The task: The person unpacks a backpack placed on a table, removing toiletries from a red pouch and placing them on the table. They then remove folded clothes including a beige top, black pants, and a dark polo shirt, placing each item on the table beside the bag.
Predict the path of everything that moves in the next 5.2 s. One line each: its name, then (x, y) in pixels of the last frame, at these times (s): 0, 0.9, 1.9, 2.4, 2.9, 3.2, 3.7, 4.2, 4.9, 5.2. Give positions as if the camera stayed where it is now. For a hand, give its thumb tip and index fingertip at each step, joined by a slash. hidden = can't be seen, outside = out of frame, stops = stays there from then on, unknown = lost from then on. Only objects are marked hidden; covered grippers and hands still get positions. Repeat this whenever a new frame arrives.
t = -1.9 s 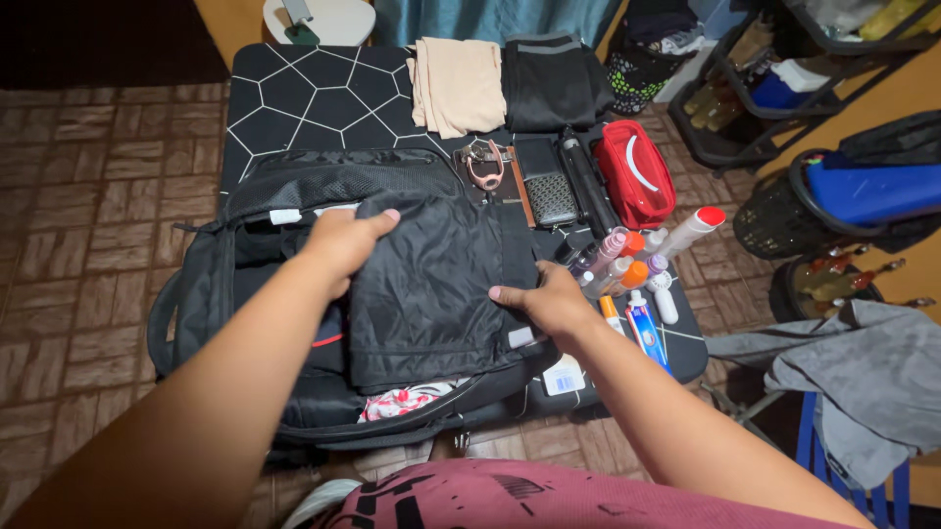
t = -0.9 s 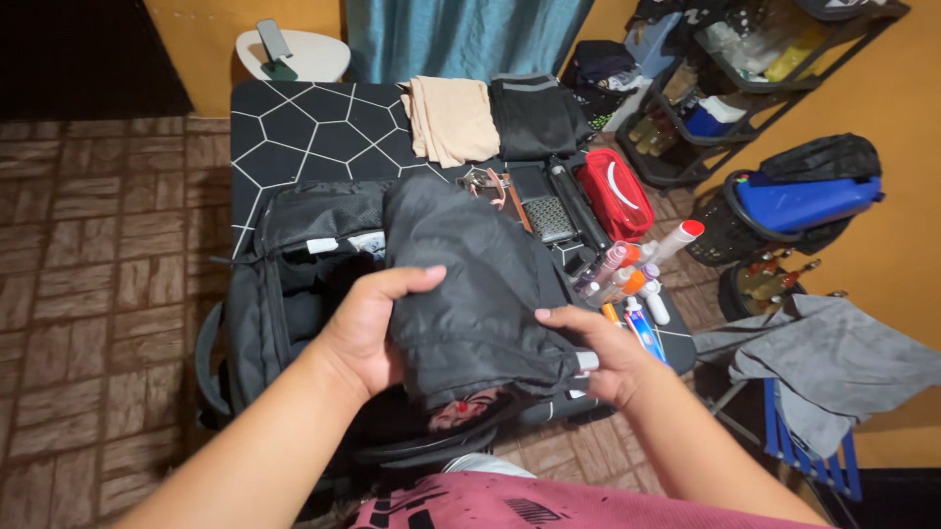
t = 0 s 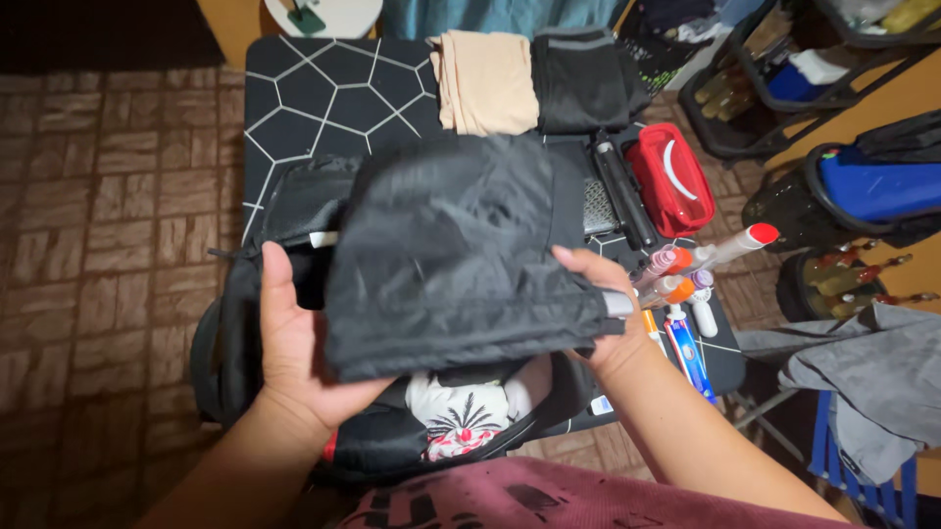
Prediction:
black nylon shorts with white tag: (459, 257) (427, 128) (572, 78) (576, 60) (578, 67) stops
black fabric pants: (309, 276) (309, 276) (309, 276) (309, 276) (309, 276) (309, 276) (309, 276) (350, 279) (344, 268) (373, 218)
left hand: (262, 240)/(398, 242) (448, 154)/(455, 125) (465, 258)/(448, 234) (456, 256)/(441, 237) (336, 311)/(330, 290) (293, 304)/(293, 288) (320, 274)/(312, 238) (340, 277)/(333, 240) (335, 218)/(331, 200) (370, 117)/(358, 105)
right hand: (565, 256)/(532, 261) (578, 122)/(491, 138) (592, 74)/(584, 76) (598, 65)/(588, 70) (473, 249)/(470, 236) (435, 338)/(435, 281) (440, 336)/(442, 272) (451, 348)/(447, 276) unknown

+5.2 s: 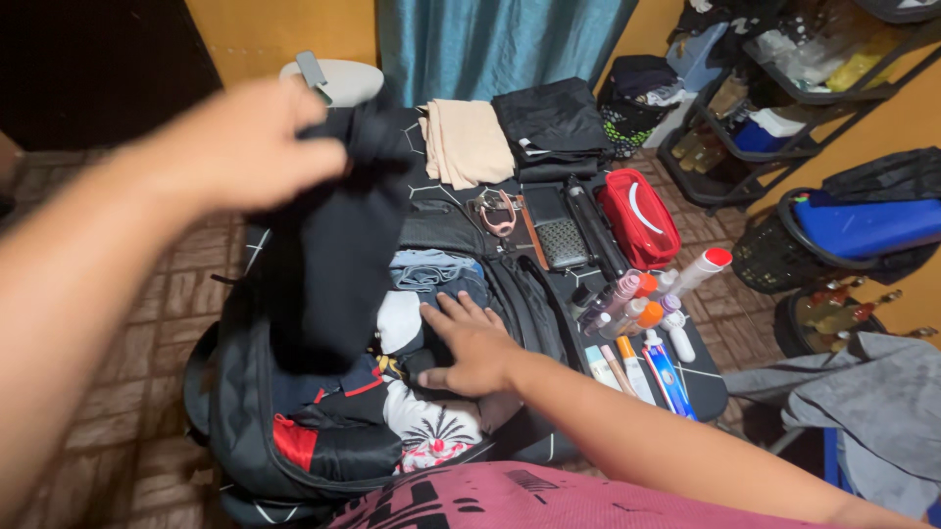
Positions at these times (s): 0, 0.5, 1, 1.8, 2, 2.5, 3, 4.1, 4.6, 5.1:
black fabric pants: (335, 242) (465, 189) (453, 377) (426, 372) (423, 374) (430, 344) (425, 359) (485, 268) (419, 351) (424, 345)
left hand: (336, 163)/(330, 155) outside (360, 376)/(341, 383) (343, 382)/(278, 339) (358, 348)/(341, 276) (330, 298)/(329, 301) (343, 312)/(341, 319) (412, 248)/(482, 262) (338, 342)/(331, 368) (315, 359)/(307, 360)
right hand: (424, 381)/(428, 302) (589, 227)/(523, 217) (562, 327)/(572, 309) (508, 337)/(530, 269) (488, 330)/(508, 249) (518, 267)/(512, 269) (510, 299)/(529, 287) (449, 205)/(438, 176) (333, 382)/(345, 329) (464, 250)/(485, 233)

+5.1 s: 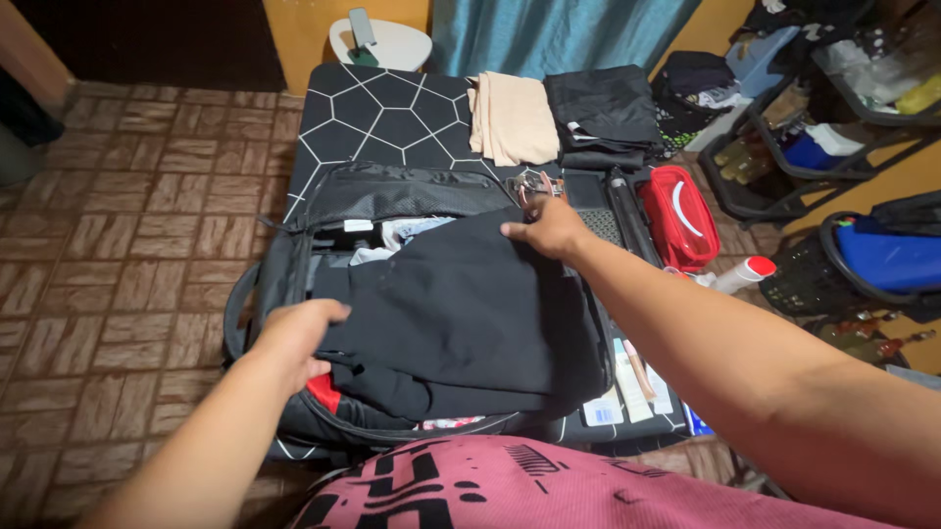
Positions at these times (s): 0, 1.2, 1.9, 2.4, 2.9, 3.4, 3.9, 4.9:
black fabric pants: (456, 316) (460, 330) (454, 326) (447, 336) (494, 338) (517, 352) (533, 362) (547, 202)
left hand: (345, 313)/(334, 313) (365, 336)/(336, 342) (352, 326)/(359, 319) (367, 305)/(374, 290) (478, 267)/(462, 229) (597, 357)/(578, 316) (522, 341)/(497, 342) (547, 119)/(563, 143)
right hand: (506, 228)/(528, 213) (555, 323)/(591, 283) (533, 245)/(516, 217) (543, 334)/(544, 312) (553, 332)/(538, 309) (610, 304)/(596, 325) (583, 334)/(581, 340) (614, 186)/(574, 202)

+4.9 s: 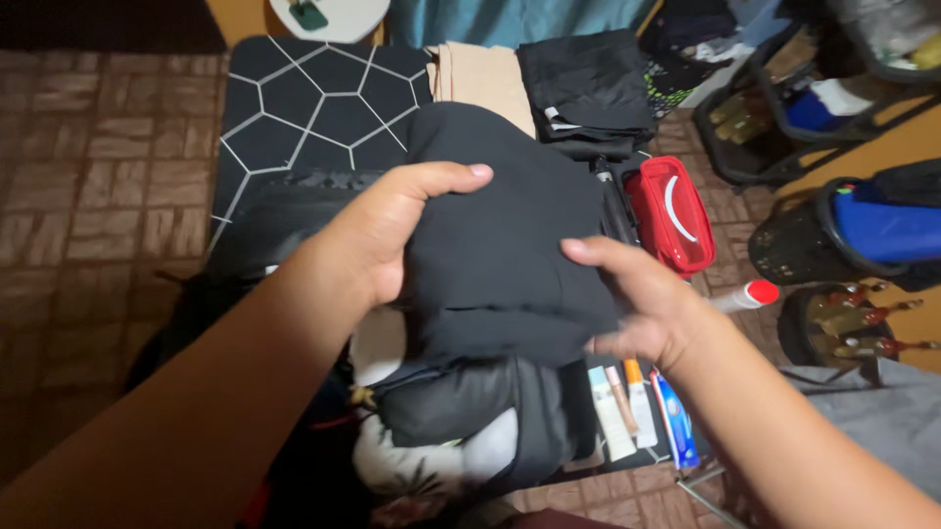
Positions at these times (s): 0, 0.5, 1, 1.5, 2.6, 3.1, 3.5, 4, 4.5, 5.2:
black fabric pants: (500, 242) (618, 56) (584, 75) (574, 86) stops
navy polo shirt with red trim: (313, 433) (313, 433) (313, 433) (313, 433) (266, 381) (406, 435) (417, 445) (419, 409) (401, 424) (395, 447)
left hand: (482, 169)/(510, 188) (465, 241)/(462, 251) (464, 251)/(465, 254) (266, 325)/(264, 319) (281, 400)/(252, 320) (357, 413)/(399, 377) (270, 385)/(398, 378) (240, 383)/(329, 379) (229, 425)/(283, 411) outside/(219, 498)
right hand: (577, 242)/(531, 250) (628, 30)/(624, 26) (614, 94)/(628, 80) (556, 169)/(542, 164) (395, 449)/(391, 384) (436, 409)/(415, 375) (443, 432)/(427, 389) (529, 398)/(508, 355) (550, 381)/(535, 355) (570, 347)/(566, 334)

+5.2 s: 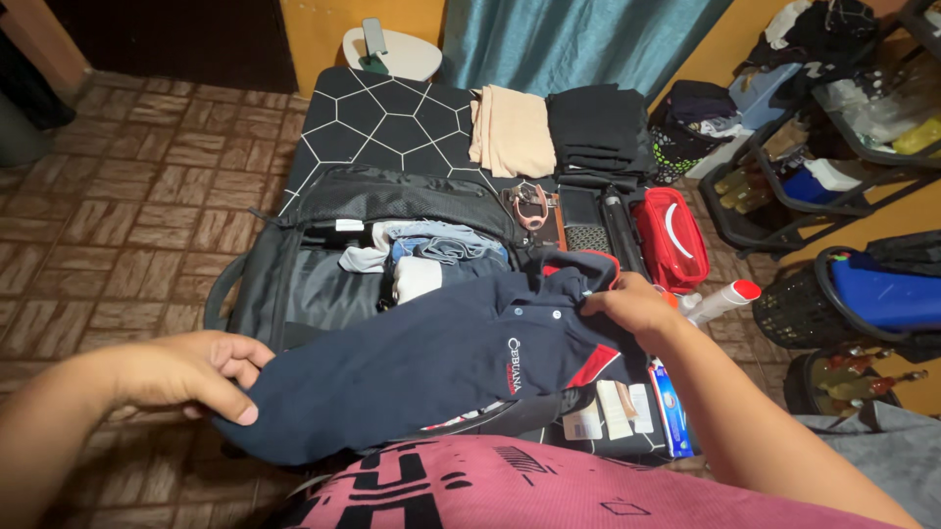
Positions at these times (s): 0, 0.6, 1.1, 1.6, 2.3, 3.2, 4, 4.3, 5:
navy polo shirt with red trim: (434, 360) (404, 317) (380, 344) (375, 340) (341, 343) (366, 331) (321, 300) (335, 308) (393, 327)
left hand: (263, 418)/(285, 381) (189, 328)/(218, 313) (207, 315)/(208, 358) (188, 335)/(204, 301) (190, 283)/(206, 243) (169, 299)/(177, 283) (86, 214)/(112, 192) (124, 252)/(147, 244) (152, 378)/(161, 361)
right hand: (585, 307)/(582, 300) (590, 300)/(588, 289) (540, 279)/(569, 214) (286, 295)/(280, 267) (365, 317)/(384, 283) (599, 305)/(615, 300) (552, 310)/(575, 284) (559, 306)/(557, 289) (609, 375)/(590, 346)

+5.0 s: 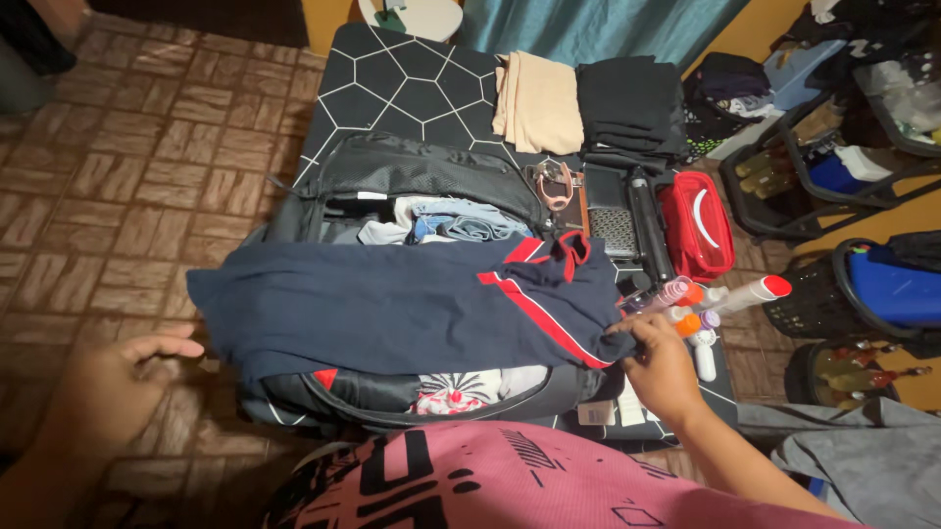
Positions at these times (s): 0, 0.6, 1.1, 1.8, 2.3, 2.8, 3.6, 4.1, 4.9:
navy polo shirt with red trim: (412, 309) (411, 311) (403, 296) (413, 296) (421, 299) (414, 299) (376, 302) (422, 312) (526, 296)
left hand: (173, 352)/(181, 336) (223, 330)/(234, 332) (189, 313)/(191, 303) (236, 273)/(224, 261) (232, 281)/(234, 309) (232, 316)/(248, 320) (190, 281)/(195, 271) (390, 259)/(366, 183) (446, 273)/(430, 269)
right hand: (628, 363)/(611, 334) (536, 244)/(535, 225) (541, 200)/(558, 190) (543, 207)/(560, 197) (559, 220)/(575, 195) (555, 226)/(555, 217) (543, 308)/(547, 283) (445, 193)/(411, 229) (616, 280)/(612, 252)

